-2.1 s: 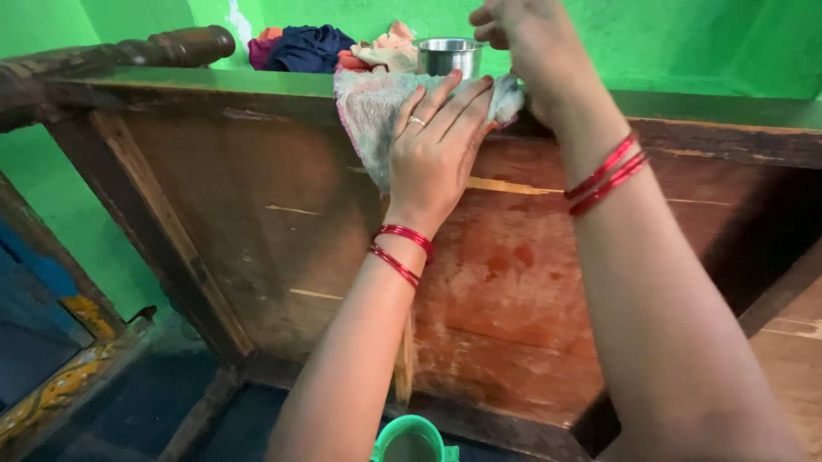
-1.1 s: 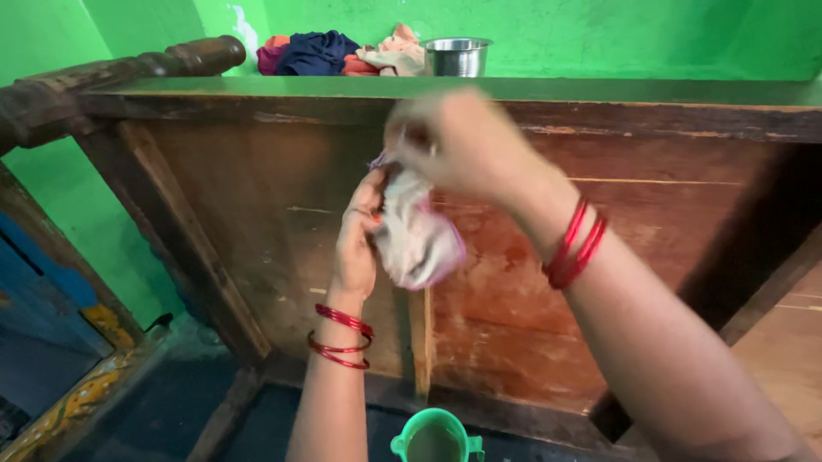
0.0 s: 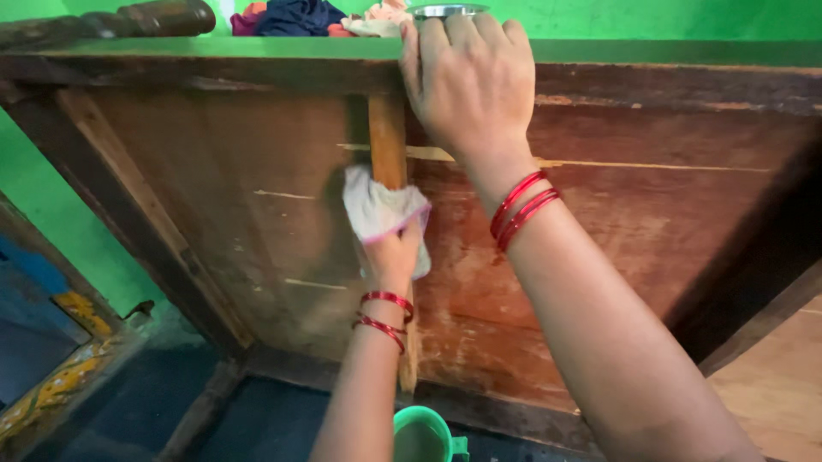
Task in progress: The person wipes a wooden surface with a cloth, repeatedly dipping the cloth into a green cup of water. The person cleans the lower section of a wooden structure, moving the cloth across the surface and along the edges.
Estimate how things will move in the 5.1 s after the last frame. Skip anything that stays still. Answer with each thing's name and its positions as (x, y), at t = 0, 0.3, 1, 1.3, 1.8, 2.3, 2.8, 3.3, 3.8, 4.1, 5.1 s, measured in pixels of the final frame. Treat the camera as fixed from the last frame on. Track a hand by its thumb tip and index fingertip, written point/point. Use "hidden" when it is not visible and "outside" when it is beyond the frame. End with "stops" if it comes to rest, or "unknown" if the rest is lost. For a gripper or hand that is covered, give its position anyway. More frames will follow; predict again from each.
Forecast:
white cloth with pink edging: (385, 212) (381, 134) (385, 187) (387, 200) (394, 251) (399, 295) (435, 419) (440, 434) (445, 448) (435, 439) hidden
left hand: (418, 207)/(377, 178) (417, 113)/(376, 88) (419, 177)/(369, 155) (420, 196)/(378, 176) (422, 249)/(379, 229) (422, 300)/(396, 280) (429, 399)/(421, 384) (408, 410)/(413, 401) (423, 441)/(416, 414) (422, 430)/(421, 418) (434, 430)/(431, 430)
right hand: (416, 27)/(436, 53) (412, 29)/(438, 58) (399, 48)/(425, 62) (407, 58)/(422, 56) (416, 60)/(422, 49) (408, 113)/(418, 74) (423, 375)/(417, 360) (410, 435)/(413, 428) (424, 402)/(420, 405) (422, 397)/(420, 400) (419, 387)/(423, 403)

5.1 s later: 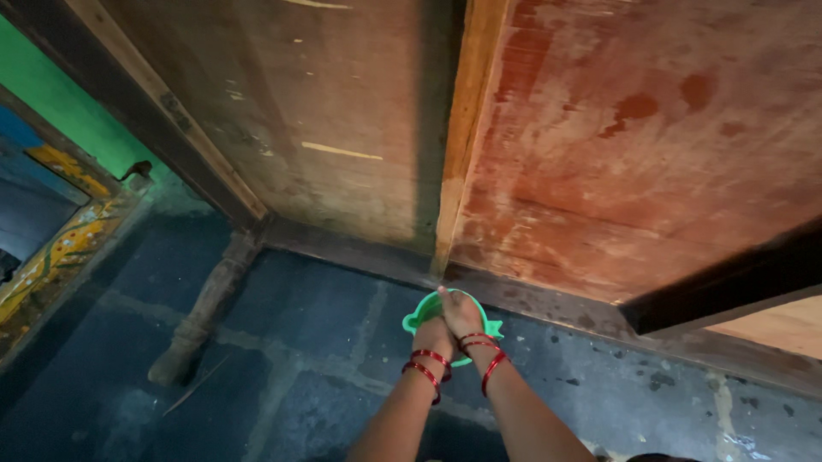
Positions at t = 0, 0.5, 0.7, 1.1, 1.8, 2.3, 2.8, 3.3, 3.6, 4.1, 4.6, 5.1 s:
white cloth with pink edging: hidden hidden hidden hidden (399, 174) (380, 124) (357, 30) outside outside outside outside outside
left hand: (456, 331)/(451, 330) (457, 339)/(450, 340) (455, 340)/(449, 337) (455, 324)/(447, 309) (370, 174)/(356, 159) (371, 105)/(332, 90) (427, 52)/outside (334, 21)/outside (342, 20)/outside (298, 32)/outside outside outside
right hand: (442, 287)/(444, 302) (449, 283)/(448, 302) (452, 281)/(449, 302) (451, 277)/(445, 288) (432, 182)/(434, 165) outside outside outside outside (313, 0)/outside outside outside

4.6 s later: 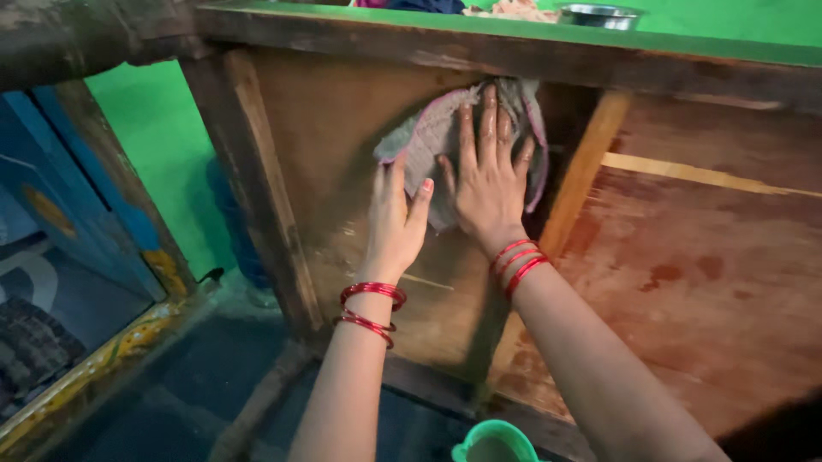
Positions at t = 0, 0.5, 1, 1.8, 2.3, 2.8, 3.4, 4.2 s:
white cloth with pink edging: (456, 148) (363, 119) (473, 126) (329, 124) (298, 179) (312, 111) (445, 113) (511, 216)
left hand: (428, 183)/(402, 148) (358, 164)/(339, 139) (432, 177)/(426, 155) (322, 170)/(305, 155) (263, 178)/(246, 163) (320, 163)/(301, 136) (455, 164)/(438, 123) (496, 227)/(486, 217)
right hand: (437, 160)/(467, 102) (346, 142)/(339, 88) (460, 136)/(503, 91) (313, 140)/(289, 101) (298, 184)/(278, 159) (317, 128)/(306, 79) (456, 153)/(461, 105) (506, 236)/(506, 217)

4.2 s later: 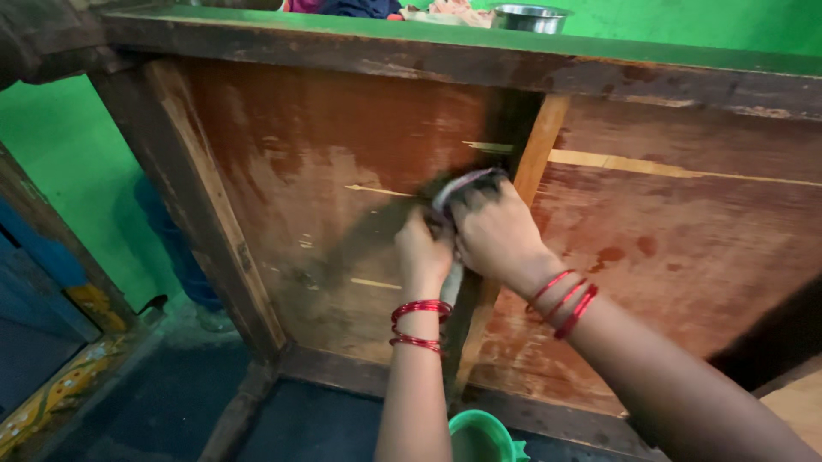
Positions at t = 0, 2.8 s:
white cloth with pink edging: (460, 205) (251, 134)
left hand: (447, 217)/(437, 208) (296, 133)/(283, 120)
right hand: (456, 225)/(454, 207) (292, 64)/(328, 63)

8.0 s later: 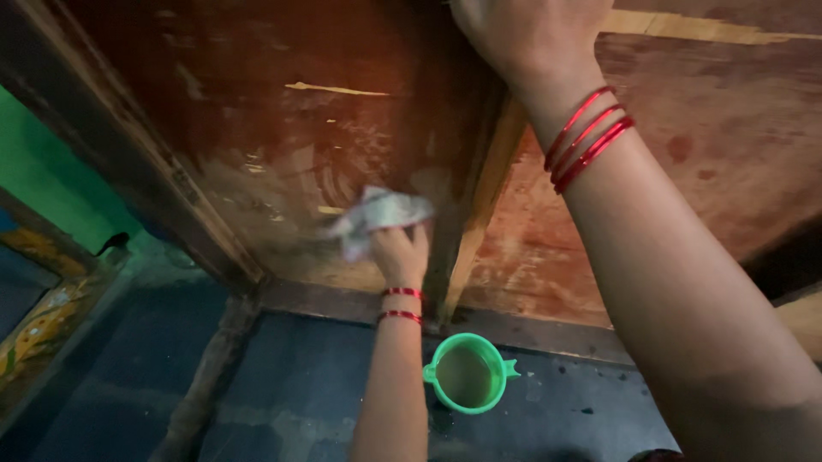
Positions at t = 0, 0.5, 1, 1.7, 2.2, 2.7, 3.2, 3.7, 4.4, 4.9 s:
white cloth with pink edging: (379, 218) (406, 166) (412, 228) (329, 271) (347, 245) (351, 172) (338, 211) (310, 155) (304, 226) (205, 160)
left hand: (418, 218)/(396, 202) (451, 188)/(435, 163) (445, 244)/(436, 238) (341, 259)/(333, 256) (362, 233)/(333, 236) (359, 176)/(328, 158) (341, 221)/(309, 216) (312, 175)/(284, 155) (328, 206)/(296, 199) (253, 138)/(233, 119)

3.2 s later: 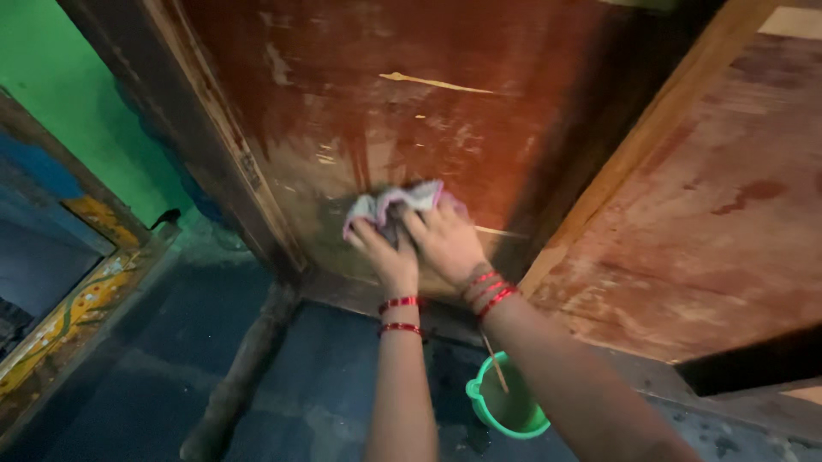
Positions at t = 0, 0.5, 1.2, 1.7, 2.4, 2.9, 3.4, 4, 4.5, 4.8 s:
white cloth with pink edging: (402, 209) (389, 147) (365, 222) (276, 144) (318, 225) (259, 119) (269, 111) (376, 243) (411, 197) (472, 170)
left hand: (402, 220)/(370, 212) (386, 169)/(358, 145) (389, 202)/(353, 192) (330, 124)/(306, 103) (297, 204)/(291, 207) (299, 99)/(288, 75) (322, 94)/(307, 66) (395, 227)/(388, 213) (417, 193)/(400, 181) (471, 197)/(444, 174)
right hand: (412, 234)/(400, 202) (400, 184)/(400, 153) (383, 213)/(379, 189) (368, 96)/(346, 39) (375, 101)/(349, 45) (368, 102)/(347, 45) (372, 99)/(347, 40) (408, 180)/(385, 142) (446, 241)/(458, 222) (488, 209)/(515, 180)

